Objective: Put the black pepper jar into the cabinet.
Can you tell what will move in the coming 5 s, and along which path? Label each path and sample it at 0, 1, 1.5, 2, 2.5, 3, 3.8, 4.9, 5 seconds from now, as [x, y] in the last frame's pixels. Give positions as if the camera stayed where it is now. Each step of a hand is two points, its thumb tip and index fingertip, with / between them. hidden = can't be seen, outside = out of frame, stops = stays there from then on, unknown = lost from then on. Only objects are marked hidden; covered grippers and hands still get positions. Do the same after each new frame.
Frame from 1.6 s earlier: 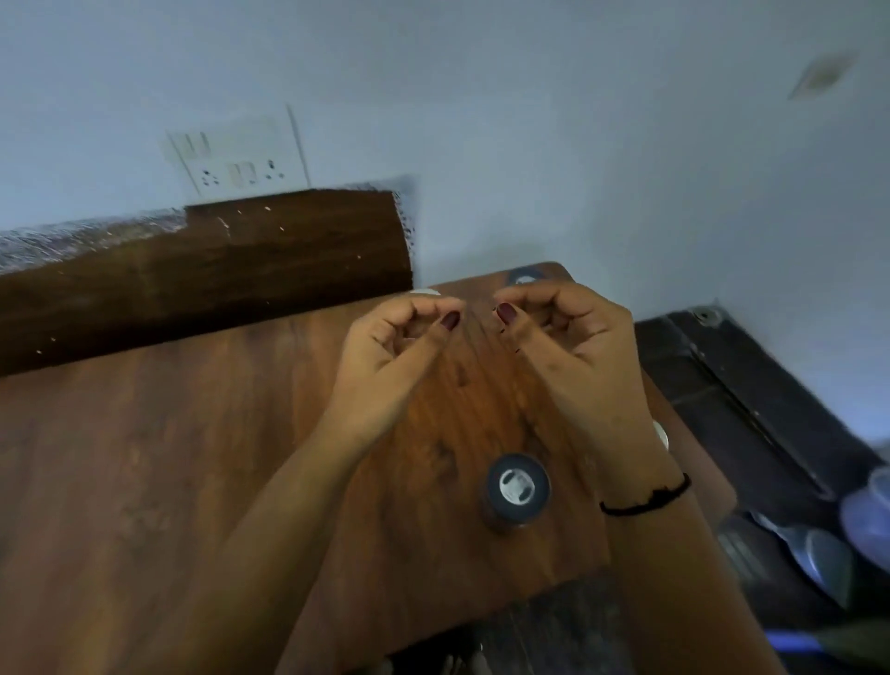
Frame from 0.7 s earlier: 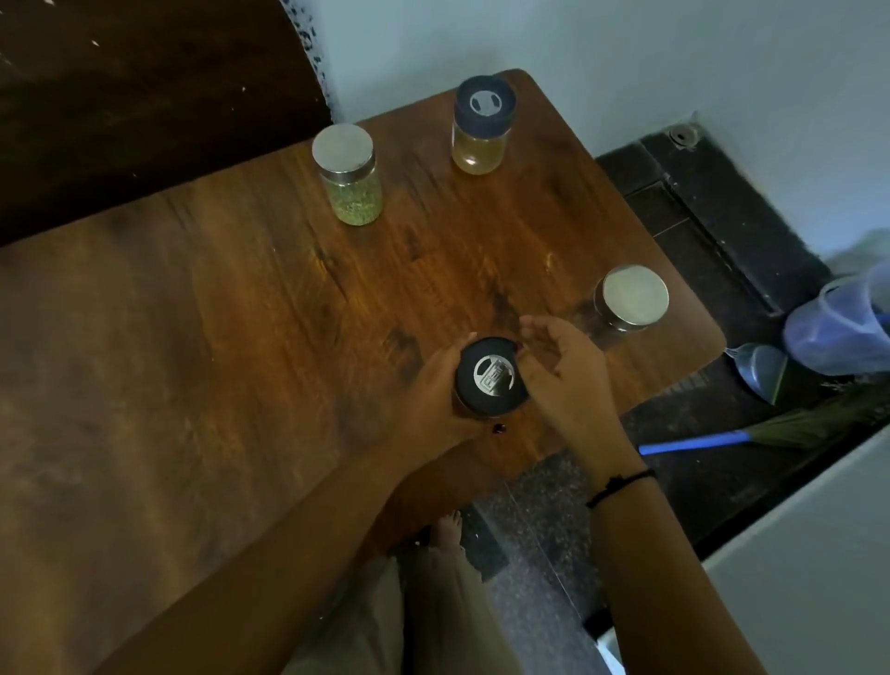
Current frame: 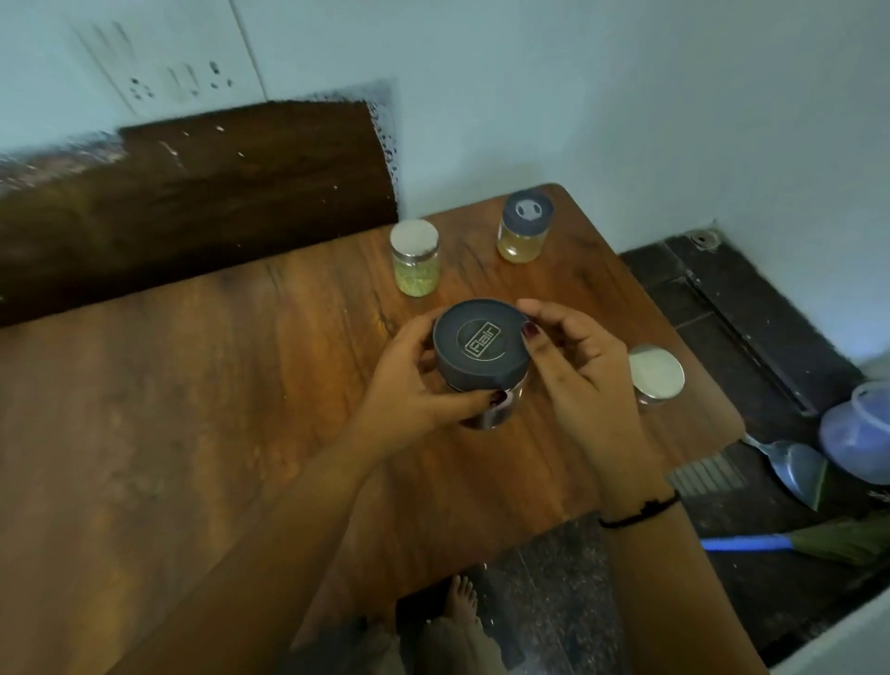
left hand: [496, 394]/[464, 319] outside unknown
right hand: [533, 330]/[524, 303] [159, 103]/[268, 9] outside unknown

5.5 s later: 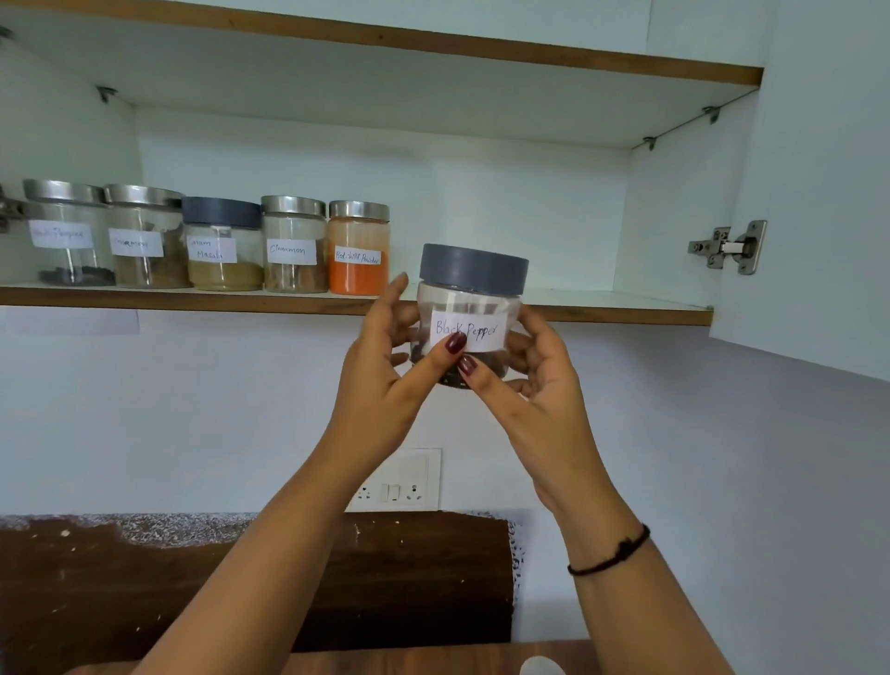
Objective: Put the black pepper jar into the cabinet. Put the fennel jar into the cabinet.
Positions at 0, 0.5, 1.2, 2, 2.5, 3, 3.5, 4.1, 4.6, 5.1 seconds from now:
black pepper jar with grey lid: [469, 315] [436, 256] [428, 255] stops
left hand: [457, 331]/[415, 279] [428, 268]/[400, 243] [417, 275]/[394, 251] [403, 277]/[389, 254] [420, 331]/[421, 319] [483, 502]/[491, 489] [555, 658]/[563, 634] outside outside/[523, 674] outside/[520, 653]
right hand: [465, 362]/[511, 298] [432, 284]/[467, 239] [420, 277]/[453, 244] [419, 275]/[451, 245] [469, 333]/[465, 340] [528, 527]/[522, 529] outside outside outside outside/[562, 665]

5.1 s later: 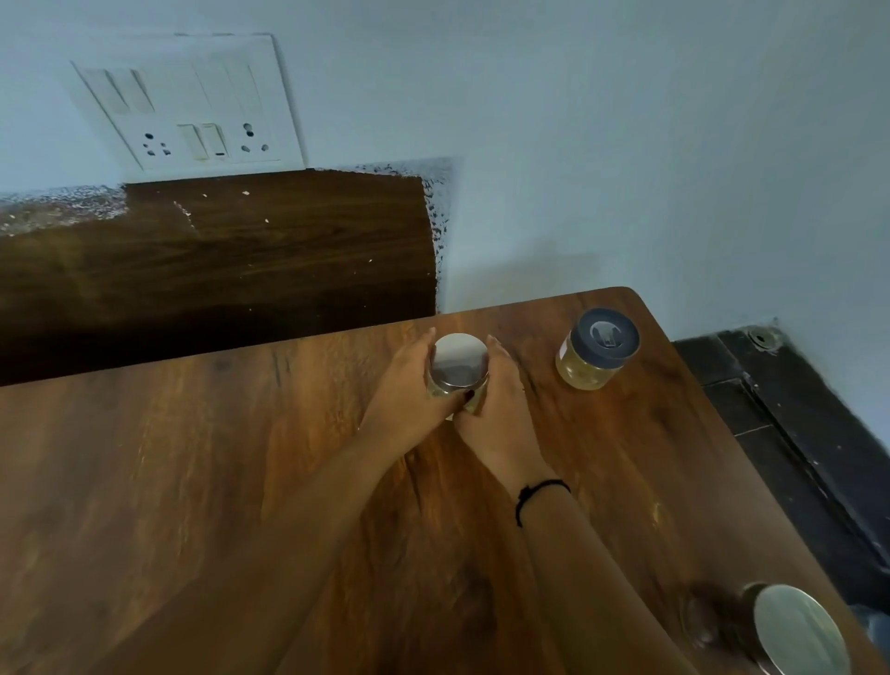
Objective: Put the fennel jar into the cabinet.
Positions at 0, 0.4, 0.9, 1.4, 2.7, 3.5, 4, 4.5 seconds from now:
fennel jar with steel lid: [458, 373] [458, 380] [462, 407] [502, 517] hidden hidden hidden hidden
left hand: [470, 389]/[431, 335] [452, 394]/[434, 354] [477, 421]/[427, 345] unknown
right hand: [442, 398]/[484, 341] [448, 402]/[484, 359] [450, 467]/[496, 397] [421, 650]/[605, 427] unknown

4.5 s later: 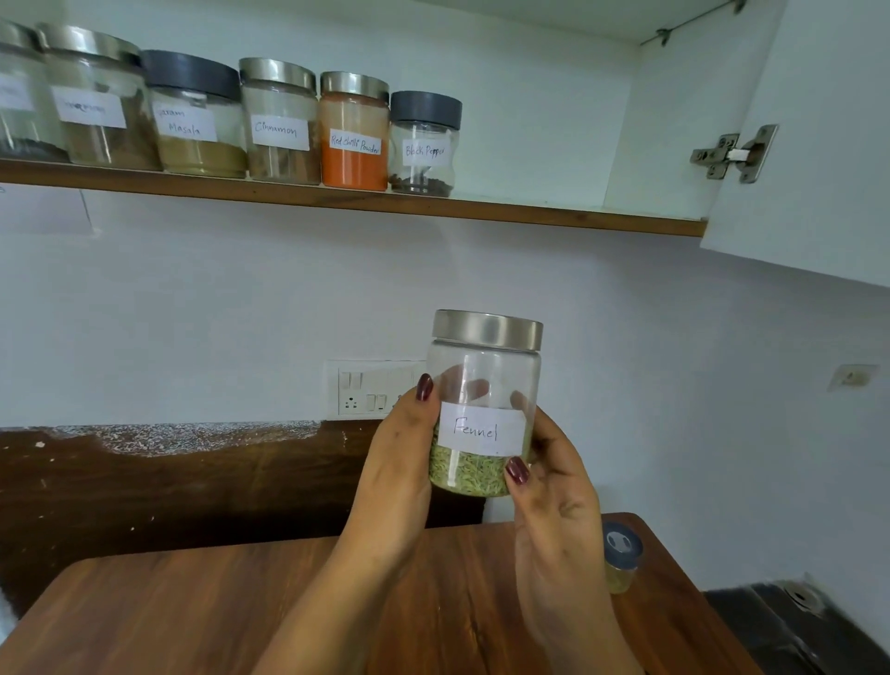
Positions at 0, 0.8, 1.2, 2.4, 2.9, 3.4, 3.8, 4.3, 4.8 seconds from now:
fennel jar with steel lid: [483, 404] [466, 403] [454, 435] [606, 310] [616, 215] [555, 141] [526, 145] [511, 148] [503, 149]
left hand: [442, 378]/[493, 375] [431, 386]/[476, 373] [430, 399]/[479, 401] [543, 291]/[562, 287] [575, 264]/[546, 200] [530, 186]/[510, 130] [514, 181]/[487, 137] [492, 181]/[469, 146] [488, 174]/[465, 156]
right hand: [494, 458]/[509, 398] [457, 474]/[509, 399] [446, 510]/[505, 426] [589, 384]/[594, 317] [601, 282]/[610, 221] [537, 196]/[569, 144] [514, 186]/[541, 143] [503, 181]/[533, 140] [498, 179]/[520, 167]

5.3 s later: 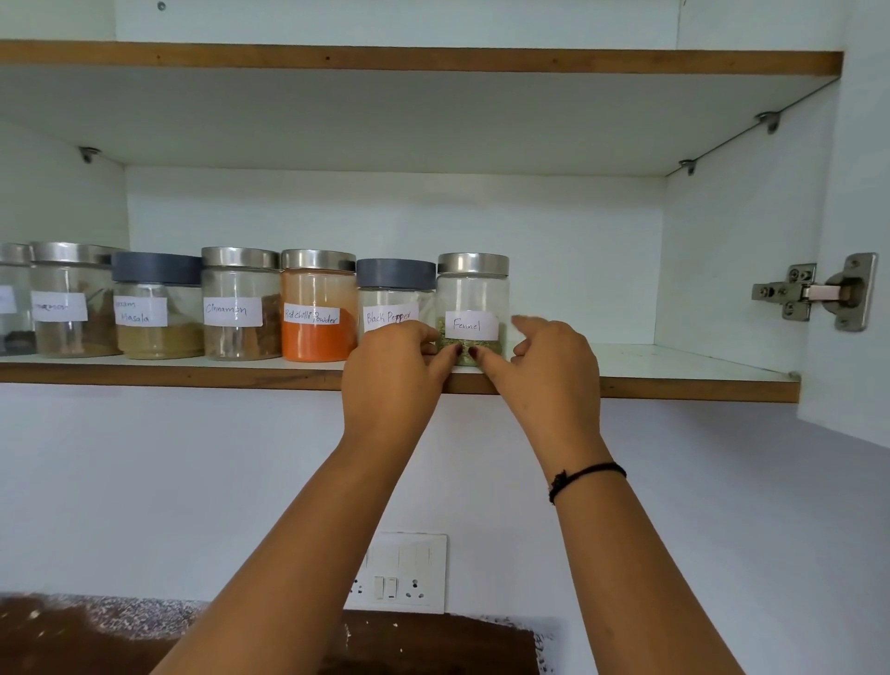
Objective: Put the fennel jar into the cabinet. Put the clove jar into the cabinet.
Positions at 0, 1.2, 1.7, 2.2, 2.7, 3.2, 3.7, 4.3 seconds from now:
left hand: [455, 335]/[435, 327] outside/[460, 641] outside outside outside unknown
right hand: [476, 338]/[516, 312] outside outside outside unknown

